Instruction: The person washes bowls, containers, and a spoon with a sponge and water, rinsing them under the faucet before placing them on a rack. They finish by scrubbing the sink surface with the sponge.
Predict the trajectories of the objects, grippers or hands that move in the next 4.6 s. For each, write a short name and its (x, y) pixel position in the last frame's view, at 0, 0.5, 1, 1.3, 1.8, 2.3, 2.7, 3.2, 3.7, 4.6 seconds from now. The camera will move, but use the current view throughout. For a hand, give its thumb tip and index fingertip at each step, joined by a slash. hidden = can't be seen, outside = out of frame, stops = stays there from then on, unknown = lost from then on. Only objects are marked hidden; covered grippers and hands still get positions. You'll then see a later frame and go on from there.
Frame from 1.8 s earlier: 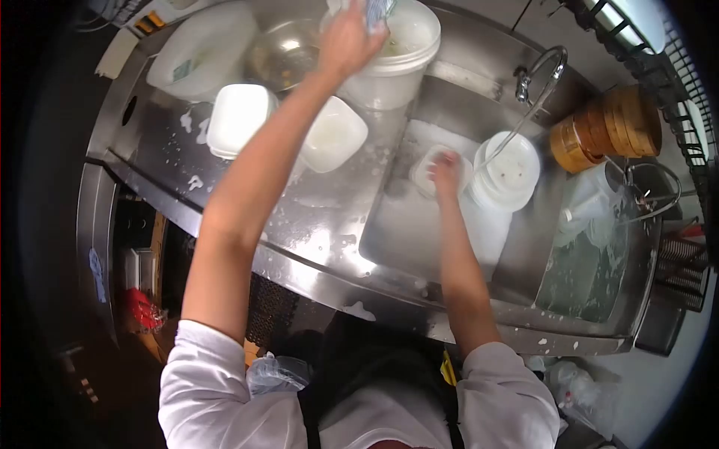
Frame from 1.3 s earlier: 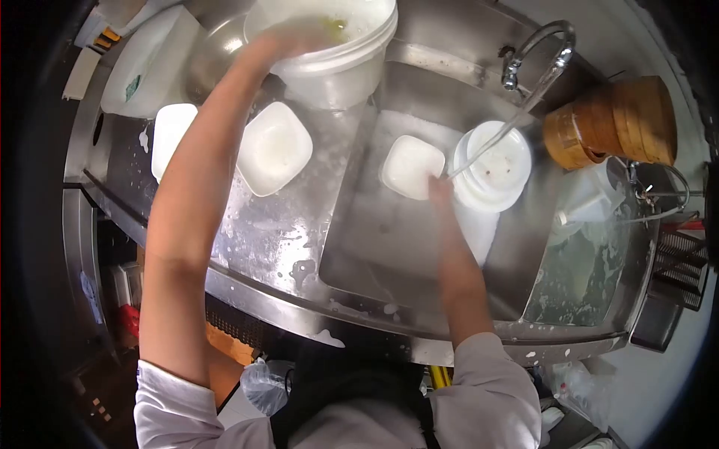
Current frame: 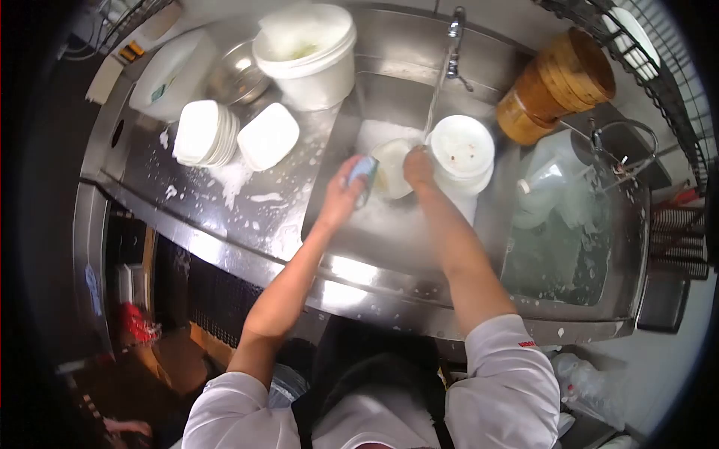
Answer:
blue-green sponge: (363, 176) (377, 163) (404, 202) (412, 175) (369, 178) (294, 169) (233, 186) (296, 37) (302, 37) (376, 134)
white square bowl: (394, 167) (414, 158) (427, 188) (424, 207) (412, 163) (344, 146) (277, 130) (266, 134) stops
white square bowl: (383, 163) (383, 163) (383, 163) (383, 163) (383, 163) (383, 163) (383, 163) (383, 163) (397, 170) (433, 123)
left hand: (363, 176)/(361, 159) (379, 178)/(375, 151) (415, 202)/(417, 186) (416, 191)/(425, 171) (385, 181)/(381, 182) (295, 160)/(305, 151) (217, 177)/(235, 165) (297, 39)/(298, 28) (298, 41)/(302, 29) (377, 144)/(377, 121)
right hand: (411, 158)/(418, 150) (429, 168)/(428, 162) (438, 201)/(432, 198) (440, 214)/(441, 202) (426, 184)/(435, 176) (358, 174)/(363, 166) (290, 156)/(299, 146) (352, 147)/(360, 140) (408, 181)/(410, 179) (427, 151)/(429, 139)

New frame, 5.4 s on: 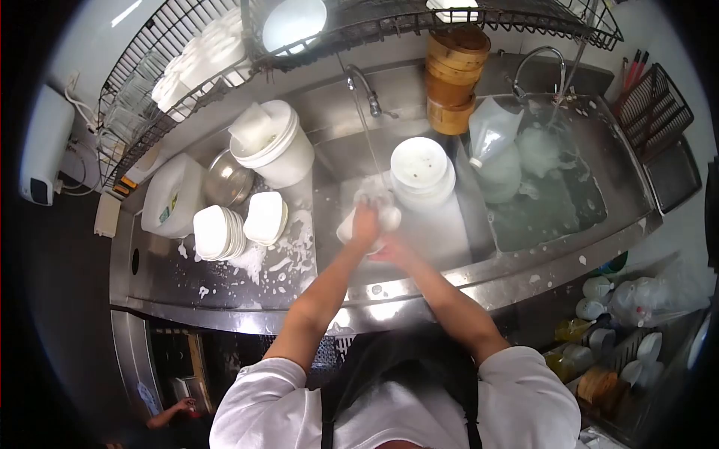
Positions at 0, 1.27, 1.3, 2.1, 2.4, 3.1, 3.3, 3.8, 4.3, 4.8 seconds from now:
blue-green sponge: (370, 202) (373, 194) (374, 198) (344, 202) (331, 196) (263, 215) (245, 221) (221, 242) (266, 127) (259, 125)
white square bowl: (368, 227) (398, 189) (398, 188) (383, 198) (367, 197) (280, 222) (269, 207) (257, 204) (262, 217) (262, 217)
left hand: (380, 219)/(379, 205) (383, 193)/(380, 198) (384, 193)/(383, 198) (345, 187)/(364, 185) (332, 194)/(341, 188) (256, 212)/(269, 201) (241, 226)/(249, 215) (211, 237)/(221, 225) (269, 128)/(265, 126) (279, 139)/(279, 141)
right hand: (386, 235)/(380, 231) (419, 196)/(425, 180) (418, 195)/(425, 180) (401, 210)/(402, 204) (388, 206)/(387, 200) (301, 231)/(302, 230) (291, 219)/(294, 216) (276, 210)/(283, 204) (315, 206)/(314, 197) (387, 213)/(391, 218)

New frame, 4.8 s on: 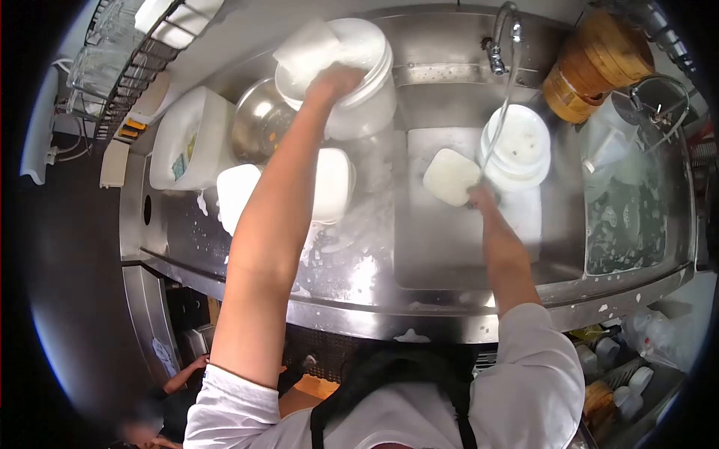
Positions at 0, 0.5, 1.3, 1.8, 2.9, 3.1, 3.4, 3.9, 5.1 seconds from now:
blue-green sponge: (334, 52) (326, 46) (437, 266) (442, 252) (534, 206) (531, 207) (472, 189) (475, 195) (361, 245)
white square bowl: (453, 177) (458, 181) (490, 149) (502, 138) (507, 215) (492, 232) (499, 186) (494, 153) (380, 169)
left hand: (358, 76)/(353, 76) (334, 51)/(324, 38) (447, 276)/(437, 254) (454, 259)/(447, 239) (531, 226)/(540, 204) (519, 225)/(538, 205) (482, 194)/(474, 185) (491, 193)/(480, 189) (327, 227)/(343, 208)
right hand: (468, 185)/(470, 190) (465, 198)/(461, 194) (482, 182)/(490, 163) (528, 168)/(533, 149) (539, 230)/(534, 214) (540, 243)/(533, 220) (565, 224)/(570, 202) (526, 193)/(529, 182) (405, 219)/(400, 215)

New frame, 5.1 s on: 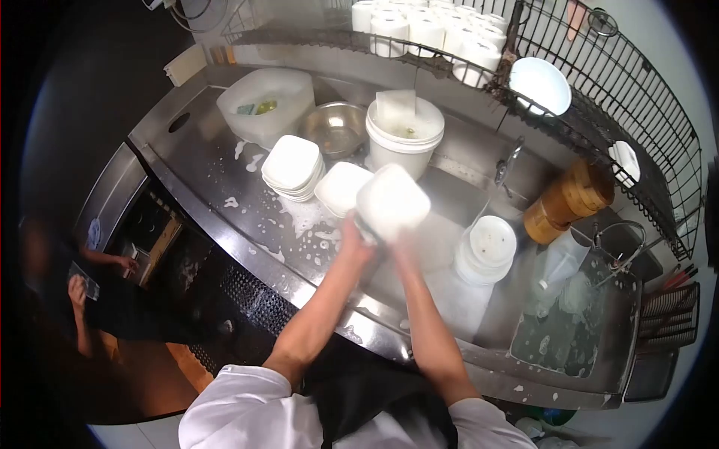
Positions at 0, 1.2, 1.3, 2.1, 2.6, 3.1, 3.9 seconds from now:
blue-green sponge: (365, 229) (414, 127) (417, 127) (449, 252) (463, 259) (437, 263) (335, 190)
white square bowl: (393, 203) (338, 184) stops
white square bowl: hidden (430, 249) (432, 248) (435, 264) (458, 282) (469, 253) (373, 172)
left hand: (354, 203)/(369, 199) (420, 136)/(413, 125) (420, 131)/(415, 119) (447, 277)/(448, 264) (454, 283)/(466, 271) (444, 259)/(445, 258) (324, 178)/(335, 175)
right hand: (400, 230)/(397, 228) (439, 262)/(444, 264) (444, 259)/(450, 257) (458, 279)/(451, 277) (469, 285)/(461, 283) (478, 275)/(479, 275) (390, 187)/(392, 189)

